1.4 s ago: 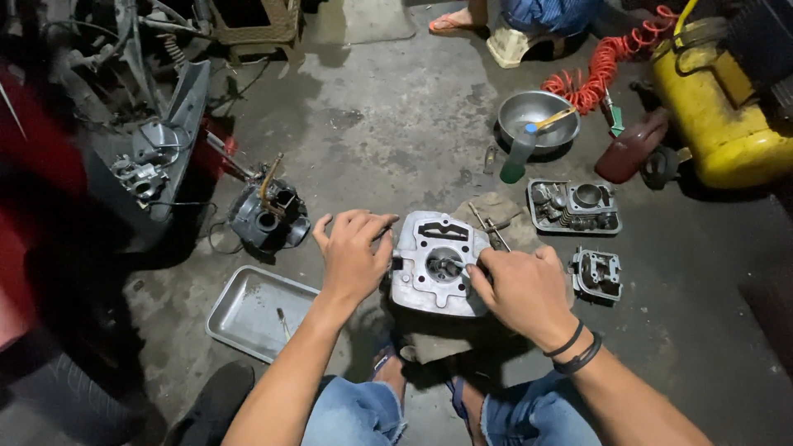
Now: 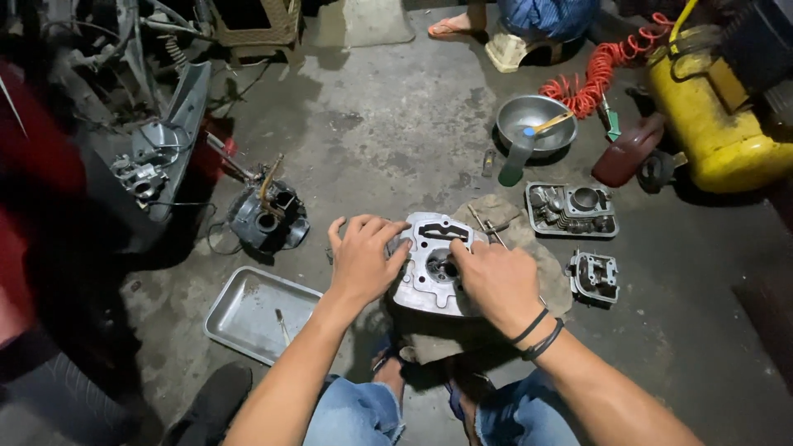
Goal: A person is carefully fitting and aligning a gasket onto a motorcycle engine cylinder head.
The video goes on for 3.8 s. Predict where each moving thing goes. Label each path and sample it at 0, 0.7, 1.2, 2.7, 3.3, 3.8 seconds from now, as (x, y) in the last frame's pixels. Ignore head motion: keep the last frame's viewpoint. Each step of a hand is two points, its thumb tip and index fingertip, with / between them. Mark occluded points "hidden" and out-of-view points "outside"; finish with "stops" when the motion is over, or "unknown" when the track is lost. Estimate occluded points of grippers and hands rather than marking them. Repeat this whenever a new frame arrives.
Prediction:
right hand: (467, 253)/(465, 258) (446, 265)/(455, 265) (439, 279)/(451, 270) (444, 267)/(452, 262) (448, 244)/(464, 251) (436, 267)/(450, 262)

